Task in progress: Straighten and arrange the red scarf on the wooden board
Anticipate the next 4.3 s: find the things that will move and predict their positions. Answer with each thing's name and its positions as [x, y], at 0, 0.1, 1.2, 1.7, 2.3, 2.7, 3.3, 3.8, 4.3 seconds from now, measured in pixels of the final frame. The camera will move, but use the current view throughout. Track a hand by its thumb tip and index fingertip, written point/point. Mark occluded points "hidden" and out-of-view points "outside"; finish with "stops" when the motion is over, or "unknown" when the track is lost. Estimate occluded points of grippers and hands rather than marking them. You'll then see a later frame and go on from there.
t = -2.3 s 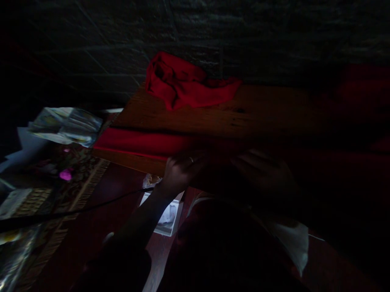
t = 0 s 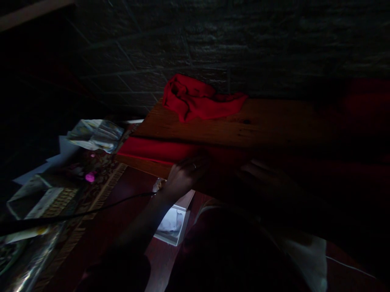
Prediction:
left hand: [204, 171]/[214, 165] [202, 172]/[213, 166] [205, 166]/[211, 146] [190, 161]/[195, 139] [190, 172]/[194, 157] [185, 169]/[191, 165] [220, 28]/[219, 21] [168, 169]/[168, 158] [169, 165]/[178, 162]
right hand: [252, 181]/[237, 175] [252, 181]/[236, 173] [260, 183]/[242, 178] [222, 170]/[226, 146] [221, 175]/[220, 164] [220, 170]/[220, 170] [220, 173]/[213, 171] [218, 171]/[208, 166] [214, 168]/[205, 165]

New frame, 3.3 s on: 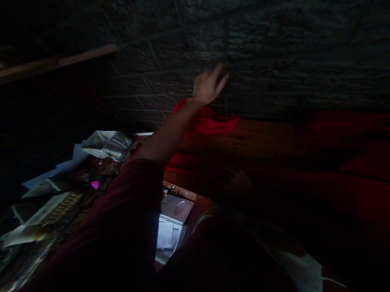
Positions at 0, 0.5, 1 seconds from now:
long folded red scarf: [232, 168] [227, 166] [224, 164]
left hand: [219, 75]/[219, 70] [174, 174]/[175, 164] [174, 171]/[183, 168]
right hand: [217, 179]/[212, 177] [216, 177]/[208, 172] [212, 173]/[205, 171]

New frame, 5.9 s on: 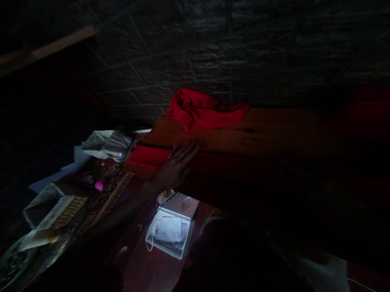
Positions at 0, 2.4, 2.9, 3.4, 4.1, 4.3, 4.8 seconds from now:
long folded red scarf: [241, 167] [246, 169] [251, 171] [244, 170] [242, 171] [242, 171] [242, 168]
left hand: [190, 168]/[201, 148] [194, 160]/[196, 142] [232, 186]/[248, 164] [245, 188]/[266, 177] [244, 181]/[264, 174] [243, 180]/[262, 172] [243, 180]/[259, 174]

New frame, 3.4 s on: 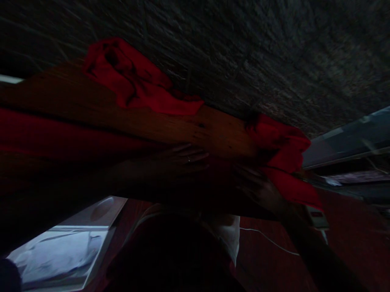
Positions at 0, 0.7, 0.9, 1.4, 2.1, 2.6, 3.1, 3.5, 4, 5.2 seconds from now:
long folded red scarf: [192, 165] [190, 165] [191, 165] [191, 162] [194, 162] [192, 163] [217, 168] [205, 168] [227, 168] [185, 162]
left hand: [192, 181]/[211, 170] [192, 175]/[209, 168] [190, 175]/[208, 166] [191, 174]/[205, 168] [247, 169]/[239, 163] [253, 166]/[241, 167] [269, 168]/[254, 171] [274, 167]/[255, 166] [292, 172]/[275, 172] [224, 153]/[224, 149]
right hand: [241, 186]/[231, 176] [247, 182]/[234, 172] [249, 180]/[240, 169] [259, 186]/[244, 175] [322, 190]/[320, 188] [319, 197]/[321, 192] unknown

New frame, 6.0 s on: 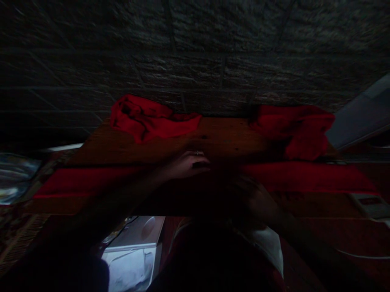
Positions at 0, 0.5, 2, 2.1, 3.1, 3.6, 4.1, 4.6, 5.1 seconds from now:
long folded red scarf: [192, 178] [194, 178] [257, 171] [280, 172] [312, 174] [291, 175] stops
left hand: [208, 170]/[210, 166] [228, 165]/[221, 168] [309, 159]/[285, 160] [333, 154]/[311, 154] [336, 175]/[338, 178] [336, 180]/[337, 185] [344, 185]/[343, 191] [342, 187]/[343, 192] [351, 188]/[346, 194]
right hand: [231, 194]/[225, 192] [240, 176]/[233, 169] [388, 192]/[376, 185] [380, 190]/[368, 182] [389, 183]/[379, 179] [354, 190]/[349, 186] [363, 199]/[356, 197] [367, 190]/[357, 200] [371, 191]/[356, 182]

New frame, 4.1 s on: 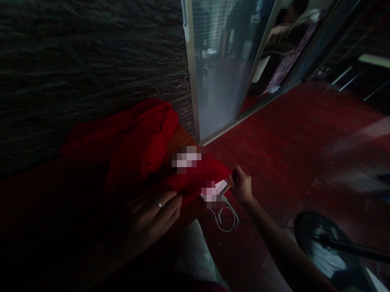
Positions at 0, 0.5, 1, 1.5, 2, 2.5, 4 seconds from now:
long folded red scarf: [104, 242] [102, 243] [105, 242] [103, 240] [93, 250] [37, 289] [142, 205]
left hand: [170, 206]/[182, 205] [174, 206]/[183, 205] [173, 207]/[185, 207] [176, 206]/[184, 206] [174, 203]/[177, 202] [181, 182]/[185, 181] unknown
right hand: [228, 174]/[227, 173] [224, 168]/[225, 178] [226, 167]/[225, 157] [238, 161]/[236, 154] [232, 169]/[229, 161] [231, 158]/[232, 151] [243, 132]/[248, 132]

